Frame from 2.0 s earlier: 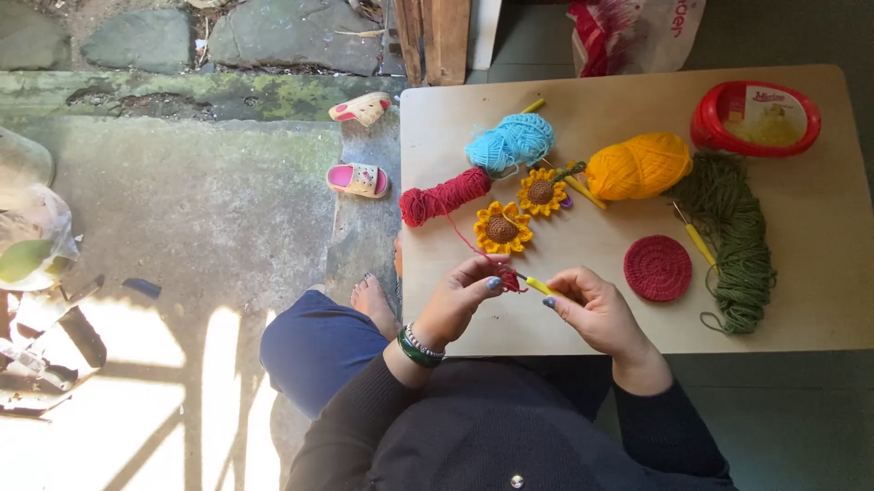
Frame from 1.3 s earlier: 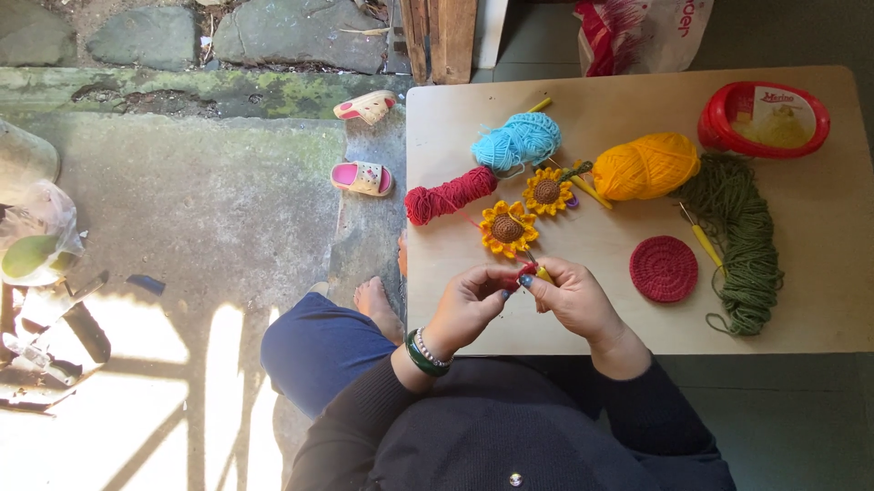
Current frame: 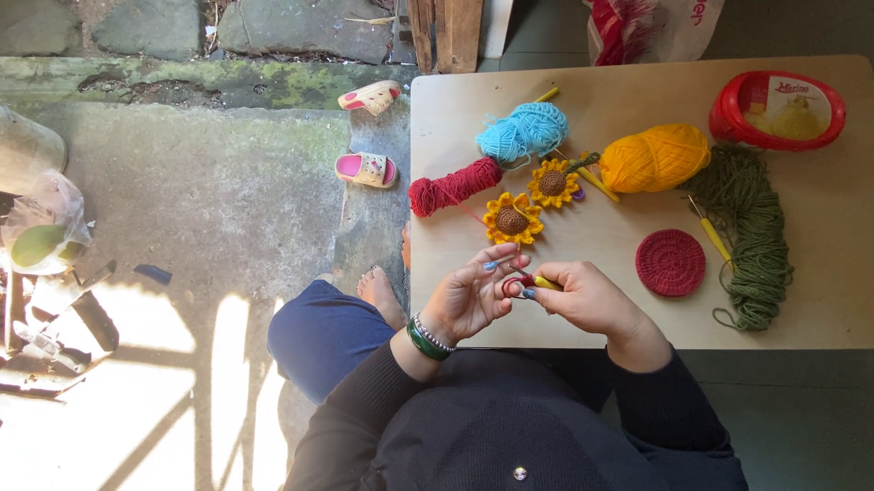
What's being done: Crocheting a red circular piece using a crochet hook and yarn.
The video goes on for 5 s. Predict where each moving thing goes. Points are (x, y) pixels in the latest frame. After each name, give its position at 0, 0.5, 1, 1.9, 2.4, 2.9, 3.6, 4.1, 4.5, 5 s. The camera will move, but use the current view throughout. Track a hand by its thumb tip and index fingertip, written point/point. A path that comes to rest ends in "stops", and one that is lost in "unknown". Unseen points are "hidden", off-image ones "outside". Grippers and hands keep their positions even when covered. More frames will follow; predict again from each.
yellow-handled crochet hook: (542, 282) (552, 280) (564, 292) (563, 288) (516, 274) (495, 257) (538, 244) (494, 214) (571, 262) (770, 367)
small red crochet work in progress: (518, 284) (522, 287) (539, 290) (540, 288) (497, 270) (476, 249) (509, 242) (468, 216) (545, 271) (719, 370)
red yarn skein: (455, 187) (455, 187) (455, 187) (455, 187) (455, 187) (455, 187) (455, 187) (420, 196) (474, 238) (572, 324)
left hand: (495, 270)/(514, 247) (477, 252)/(491, 295) (507, 233)/(520, 284) (526, 261)/(546, 241) (501, 240)/(528, 217) (500, 208)/(523, 175) (550, 200)/(575, 189) (426, 159)/(438, 191) (472, 251)/(483, 210) (554, 367)/(571, 319)
right hand: (536, 293)/(529, 300) (537, 289)/(529, 291) (549, 300)/(539, 302) (550, 297)/(539, 296) (493, 272)/(494, 268) (464, 251)/(465, 254) (512, 238)/(511, 240) (472, 215)/(474, 213) (551, 267)/(541, 263) (730, 375)/(709, 349)

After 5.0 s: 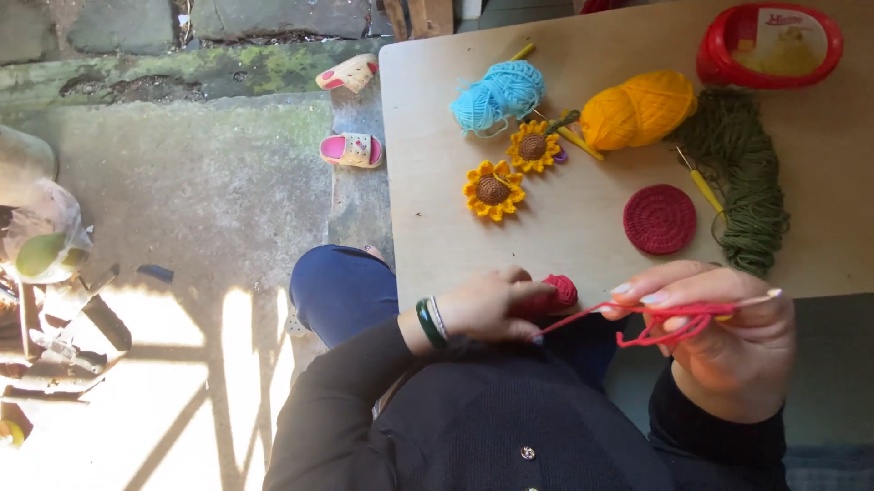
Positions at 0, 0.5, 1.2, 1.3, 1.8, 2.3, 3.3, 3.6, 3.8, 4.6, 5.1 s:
yellow-handled crochet hook: (721, 314) (661, 327) (746, 275) (782, 258) (682, 259) (745, 328) (734, 344) (767, 347) (795, 372) (760, 363) (727, 363)
small red crochet work in progress: (672, 323) (633, 344) (792, 273) (823, 265) (661, 274) (751, 340) (706, 357) (738, 358) (776, 382) (737, 373) (708, 373)
red yarn skein: (549, 293) (483, 340) hidden hidden hidden hidden hidden hidden hidden hidden hidden
crocheted sunflower: (492, 190) (492, 190) (492, 190) (492, 190) (492, 190) (492, 190) (474, 193) (440, 185) (446, 192) stops
crocheted sunflower with green stem: (533, 146) (533, 146) (533, 146) (533, 146) (533, 146) (533, 146) (522, 145) (509, 174) (531, 195) stops
round red crocheted coaster: (660, 218) (660, 218) (660, 218) (660, 218) (660, 218) (660, 218) (660, 218) (660, 218) (660, 218) (485, 246) (493, 202)
left hand: (539, 339)/(553, 288) (502, 353)/(465, 330) (521, 278)/(542, 265) (519, 273)/(530, 251) (368, 240)/(322, 230) (470, 260)/(476, 225) (564, 196)/(544, 138) (488, 185)/(501, 169) (543, 249)/(541, 176) (477, 279)/(479, 276) (629, 287)/(646, 226)
right hand: (683, 327)/(662, 303) (634, 348)/(610, 337) (777, 271)/(742, 260) (854, 238)/(823, 229) (656, 276)/(637, 262) (742, 337)/(722, 323) (707, 357)/(684, 342) (744, 363)/(716, 341) (768, 384)/(746, 364) (732, 374)/(713, 358) (710, 381)/(682, 356)

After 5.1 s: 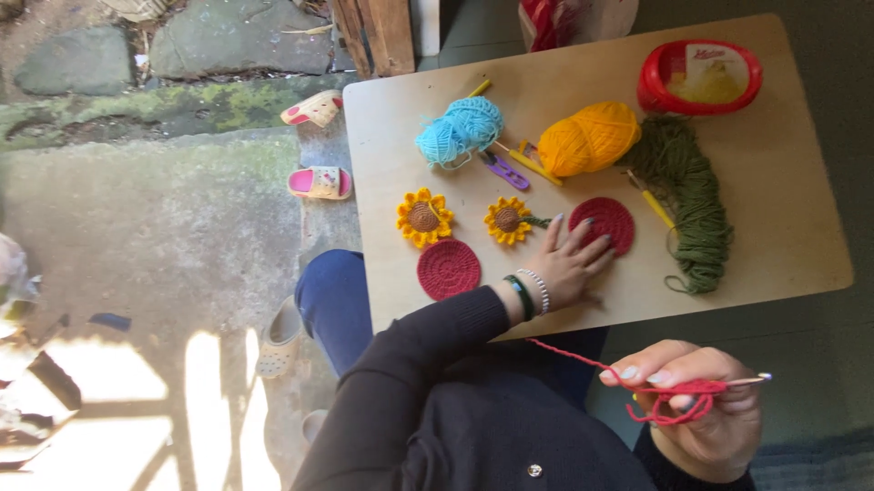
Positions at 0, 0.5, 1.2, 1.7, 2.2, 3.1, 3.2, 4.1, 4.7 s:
yellow-handled crochet hook: (699, 389) (658, 369) (556, 276) (520, 244) (549, 253) (535, 245) (539, 249) (501, 266) (502, 266)
small red crochet work in progress: (683, 400) (642, 379) (529, 284) (491, 247) (518, 252) (510, 243) (510, 246) (477, 265) (473, 268)
crocheted sunflower: (423, 217) (424, 213) (425, 189) stops
crocheted sunflower with green stem: (507, 220) (477, 214) (478, 174) stops
round red crocheted coaster: (602, 226) (529, 271) (542, 220) stops
left hand: (602, 308)/(616, 250) (508, 281)/(497, 224) (480, 267)/(504, 236) (411, 303)/(370, 228) (463, 284)/(447, 207) (536, 304)/(535, 234) (508, 303)/(504, 233) (465, 270)/(468, 257) (442, 257)/(451, 231)
right hand: (685, 407)/(658, 382) (650, 379)/(622, 366) (524, 286)/(518, 278) (492, 251)/(490, 249) (514, 254)/(512, 251) (503, 244)/(505, 239) (505, 249)/(506, 245) (476, 276)/(466, 254) (485, 274)/(475, 275)

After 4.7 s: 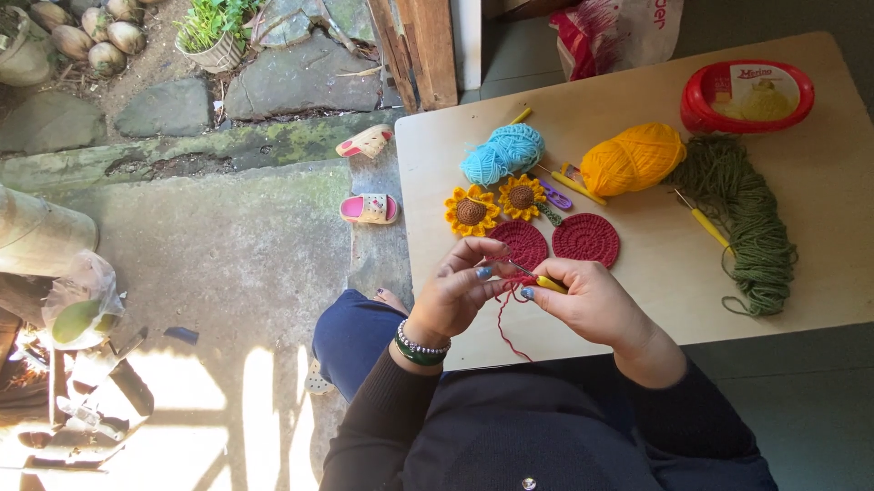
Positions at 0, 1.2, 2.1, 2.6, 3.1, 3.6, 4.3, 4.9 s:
yellow-handled crochet hook: (548, 282) (569, 295) (616, 328) (616, 306) (590, 297) (600, 289) (593, 288) (581, 283)
small red crochet work in progress: (519, 284) (544, 302) (578, 333) (586, 305) (563, 297) (571, 290) (566, 284) (553, 282)
left hand: (490, 273)/(498, 248) (508, 283)/(566, 289) (465, 289)/(640, 232) (564, 290)/(577, 203) (523, 286)/(580, 232) (555, 286)/(551, 215) (565, 291)/(558, 227) (547, 282)/(542, 229)
right hand: (531, 289)/(521, 290) (542, 312)/(542, 316) (585, 339)/(579, 340) (587, 313)/(588, 317) (572, 306)/(569, 305) (576, 294)/(573, 298) (570, 295)/(569, 294) (572, 290)/(560, 283)

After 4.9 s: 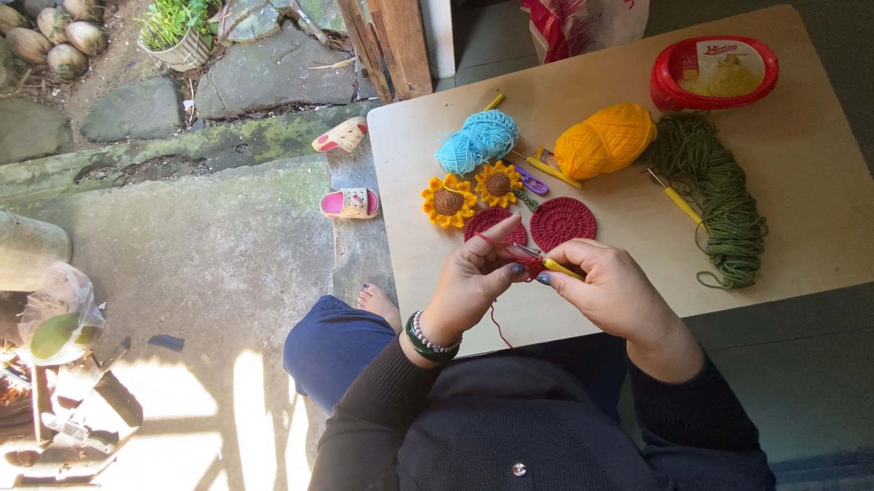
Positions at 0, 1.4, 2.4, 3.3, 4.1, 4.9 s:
yellow-handled crochet hook: (559, 267) (571, 268) (541, 269) (540, 260) (551, 269) (552, 256)
small red crochet work in progress: (531, 267) (519, 260) (500, 253) (499, 259) (505, 252) (509, 254)
left hand: (526, 268)/(518, 216) (513, 258)/(479, 197) (502, 255)/(472, 190) (497, 270)/(484, 197) (501, 261)/(471, 199) (506, 262)/(481, 203)
right hand: (551, 275)/(539, 268) (545, 265)/(547, 250) (517, 269)/(523, 256) (532, 263)/(530, 248) (540, 266)/(528, 250) (551, 256)/(544, 235)

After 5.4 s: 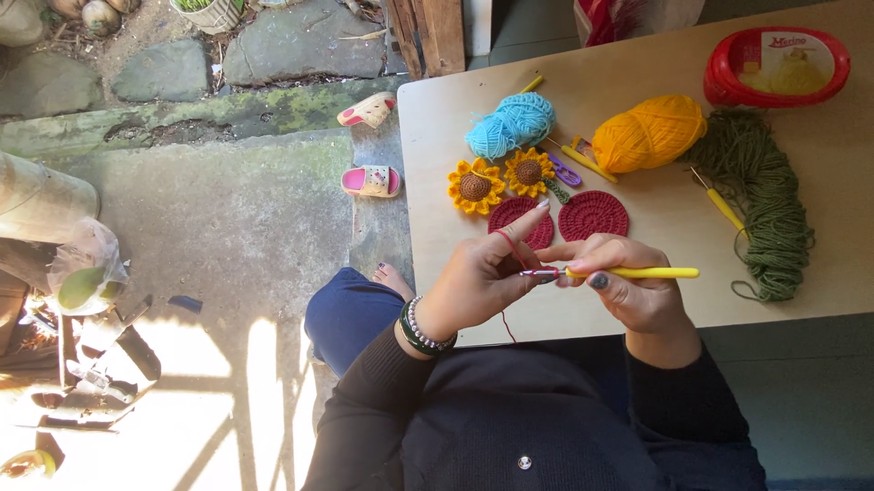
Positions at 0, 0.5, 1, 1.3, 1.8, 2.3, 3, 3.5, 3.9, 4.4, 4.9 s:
yellow-handled crochet hook: (612, 273) (622, 268) (619, 303) (589, 316) (598, 321) (637, 286) (610, 264) (623, 252) (619, 252) (612, 251) (609, 255)
small red crochet work in progress: (545, 274) (545, 277) (540, 264) (546, 260) (532, 273) (551, 286) (545, 270) (564, 265) (564, 270) (558, 264) (551, 258)
left hand: (536, 277)/(542, 206) (529, 278)/(549, 217) (523, 262)/(540, 206) (533, 267)/(544, 203) (516, 274)/(550, 219) (535, 280)/(566, 236) (555, 272)/(555, 210) (544, 275)/(556, 214) (548, 303)/(572, 208) (543, 270)/(562, 210) (536, 266)/(550, 189)
right hand: (592, 278)/(569, 273) (603, 270)/(584, 269) (574, 289)/(563, 278) (560, 293)/(554, 272) (565, 312)/(559, 296) (621, 290)/(591, 287) (597, 261)/(577, 258) (622, 248)/(605, 243) (611, 254)/(594, 251) (607, 251)/(589, 245) (604, 253)/(585, 242)

